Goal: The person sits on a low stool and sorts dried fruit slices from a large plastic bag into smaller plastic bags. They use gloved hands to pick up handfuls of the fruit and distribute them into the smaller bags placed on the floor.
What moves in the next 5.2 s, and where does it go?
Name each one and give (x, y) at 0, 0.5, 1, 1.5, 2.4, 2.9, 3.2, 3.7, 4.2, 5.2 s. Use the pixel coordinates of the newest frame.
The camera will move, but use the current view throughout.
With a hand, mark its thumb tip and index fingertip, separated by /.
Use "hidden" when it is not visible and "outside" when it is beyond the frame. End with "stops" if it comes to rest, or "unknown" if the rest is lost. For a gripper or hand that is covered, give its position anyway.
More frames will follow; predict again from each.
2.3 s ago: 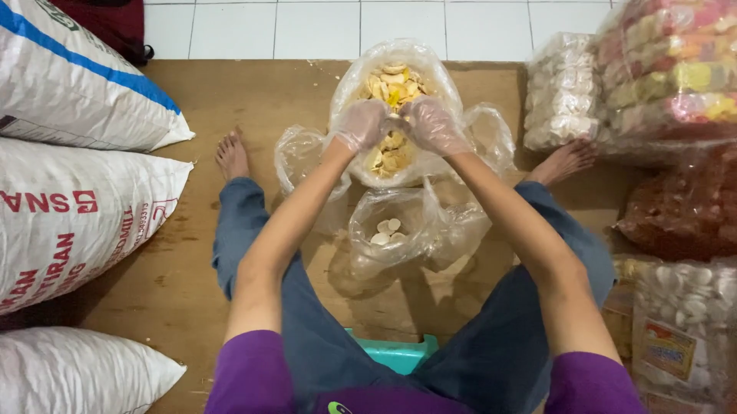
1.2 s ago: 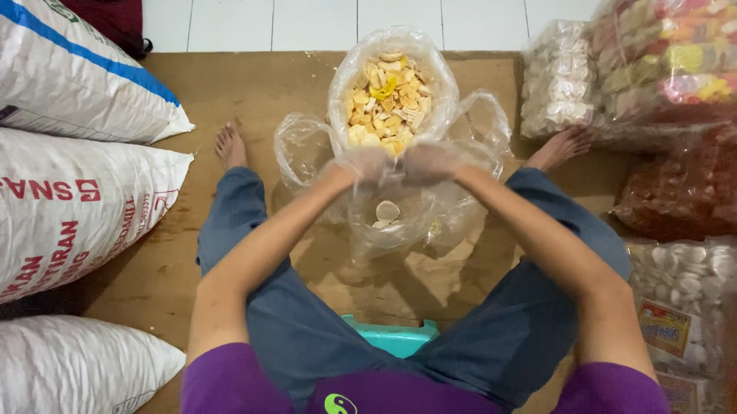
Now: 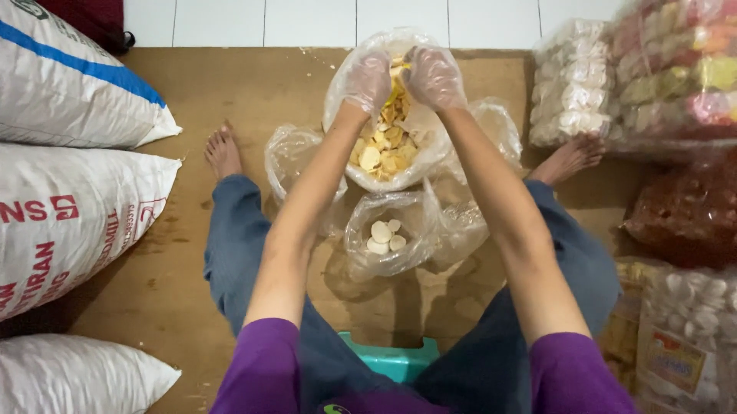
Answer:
handful of dried fruit slices: hidden hidden hidden (403, 50) (402, 109) (404, 151) (399, 221) hidden hidden hidden
left hand: (378, 71)/(383, 70) (385, 55)/(384, 54) (388, 28)/(396, 34) (401, 61)/(389, 52) (404, 115)/(401, 102) (396, 159)/(396, 148) (393, 226)/(395, 219) (398, 240)/(401, 225) (391, 135)/(387, 129) (394, 164)/(391, 157)
right hand: (399, 67)/(411, 62) (397, 46)/(401, 58) (389, 49)/(395, 48) (398, 63)/(400, 48) (398, 127)/(402, 110) (397, 177)/(404, 165) (410, 238)/(414, 223) (413, 231)/(417, 220) (405, 147)/(409, 139) (406, 172)/(408, 163)

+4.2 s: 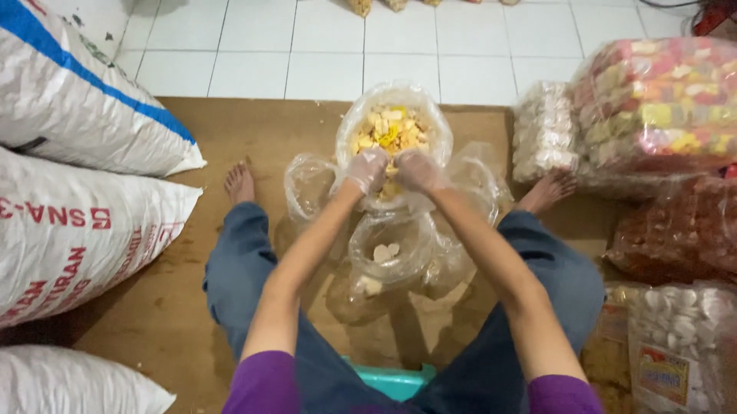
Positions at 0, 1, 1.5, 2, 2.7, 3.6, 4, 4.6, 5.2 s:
handful of dried fruit slices: hidden (389, 174) (396, 230) hidden hidden hidden hidden hidden hidden
handful of dried fruit slices: hidden hidden hidden hidden hidden (386, 127) (394, 206) (399, 229) hidden
left hand: (384, 170)/(380, 166) (386, 193)/(384, 188) (382, 245)/(379, 231) (389, 184)/(386, 173) (389, 110)/(388, 116) (384, 134)/(375, 135) (394, 219)/(390, 209) (401, 244)/(397, 230) (385, 185)/(377, 175)
right hand: (396, 179)/(399, 173) (395, 195)/(398, 189) (396, 244)/(400, 239) (404, 186)/(405, 177) (378, 109)/(381, 107) (379, 128)/(381, 126) (396, 222)/(401, 216) (398, 246)/(404, 241) (402, 189)/(404, 181)

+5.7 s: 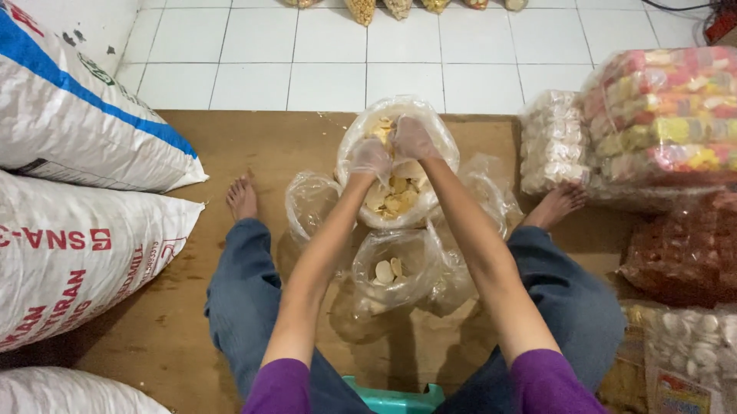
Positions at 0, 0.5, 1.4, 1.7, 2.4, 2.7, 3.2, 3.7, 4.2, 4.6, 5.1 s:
handful of dried fruit slices: hidden hidden (405, 172) (413, 238) hidden hidden hidden hidden hidden hidden hidden
handful of dried fruit slices: hidden hidden hidden hidden hidden hidden hidden (381, 130) (399, 122) (408, 215) (407, 260)
left hand: (393, 160)/(378, 151) (380, 135)/(385, 135) (410, 188)/(401, 181) (405, 254)/(400, 246) (404, 233)/(394, 218) (404, 150)/(392, 146) (387, 140)/(382, 139) (381, 144)/(378, 147) (400, 125)/(401, 118) (396, 220)/(393, 214) (390, 267)/(386, 253)
right hand: (390, 135)/(391, 132) (375, 130)/(379, 123) (399, 188)/(405, 185) (411, 257)/(419, 250) (412, 239)/(420, 235) (396, 152)/(401, 145) (364, 131)/(370, 122) (367, 138)/(375, 124) (391, 135)/(398, 123) (408, 240)/(415, 226) (411, 281)/(416, 266)

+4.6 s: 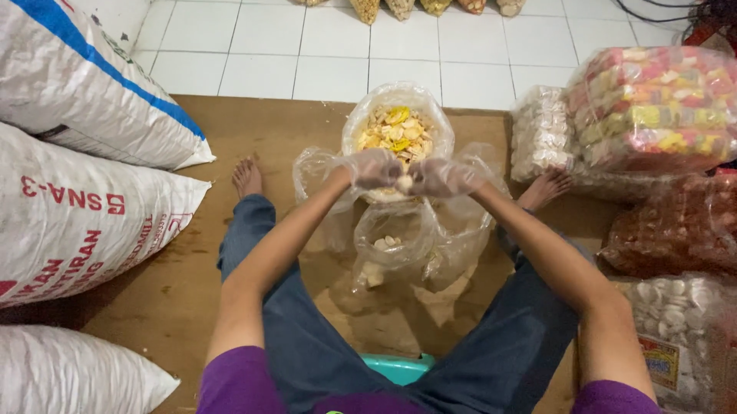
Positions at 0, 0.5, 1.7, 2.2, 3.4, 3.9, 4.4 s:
handful of dried fruit slices: (404, 182) (402, 230) hidden hidden hidden hidden hidden
left hand: (393, 189)/(390, 185) (385, 238)/(382, 226) (394, 159)/(391, 148) (385, 164)/(382, 168) (389, 156)/(389, 157) (415, 128)/(405, 120) (414, 119)/(419, 119)
right hand: (404, 199)/(410, 190) (406, 244)/(411, 234) (418, 166)/(427, 157) (382, 177)/(387, 172) (401, 155)/(402, 149) (415, 124)/(417, 121) (427, 115)/(429, 118)

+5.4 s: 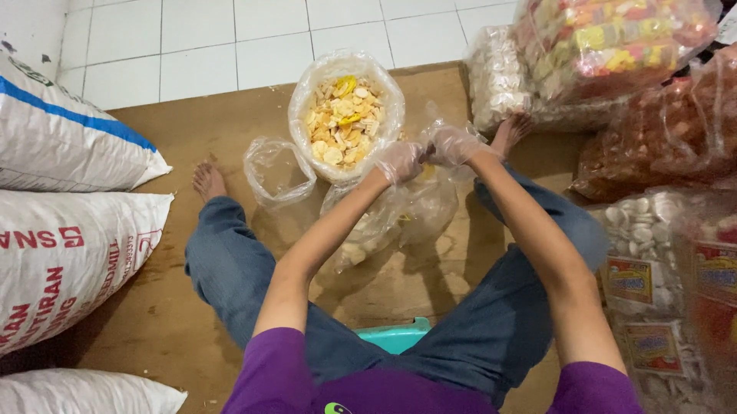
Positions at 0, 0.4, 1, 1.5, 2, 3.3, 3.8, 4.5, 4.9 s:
left hand: (419, 169)/(416, 166) (396, 138)/(393, 136) (334, 111)/(331, 109) (332, 110)/(330, 103) (390, 120)/(385, 120) (334, 141)/(330, 143) (333, 138)/(329, 141) (423, 148)/(427, 146) (421, 145)/(421, 146)
right hand: (429, 162)/(431, 160) (413, 143)/(412, 138) (343, 98)/(346, 94) (326, 98)/(331, 95) (390, 111)/(391, 112) (331, 147)/(337, 145) (331, 141)/(334, 135) (421, 158)/(429, 151) (424, 159)/(428, 149)

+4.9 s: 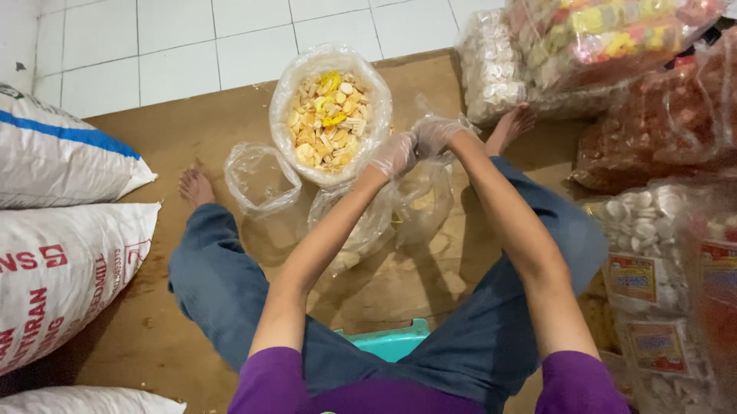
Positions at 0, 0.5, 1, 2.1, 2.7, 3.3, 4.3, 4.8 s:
handful of dried fruit slices: hidden hidden hidden (379, 124) (409, 156) hidden hidden hidden
handful of dried fruit slices: hidden hidden hidden hidden hidden hidden (330, 135) (383, 129)
left hand: (415, 150)/(415, 151) (323, 135)/(323, 135) (291, 133)/(292, 134) (376, 127)/(373, 125) (410, 163)/(401, 160) (321, 149)/(318, 146) (318, 140)/(322, 142) (377, 141)/(382, 141)
right hand: (419, 165)/(423, 153) (324, 147)/(332, 138) (303, 161)/(303, 154) (375, 129)/(377, 126) (404, 157)/(409, 159) (328, 151)/(325, 143) (325, 143)/(324, 138) (378, 141)/(384, 138)

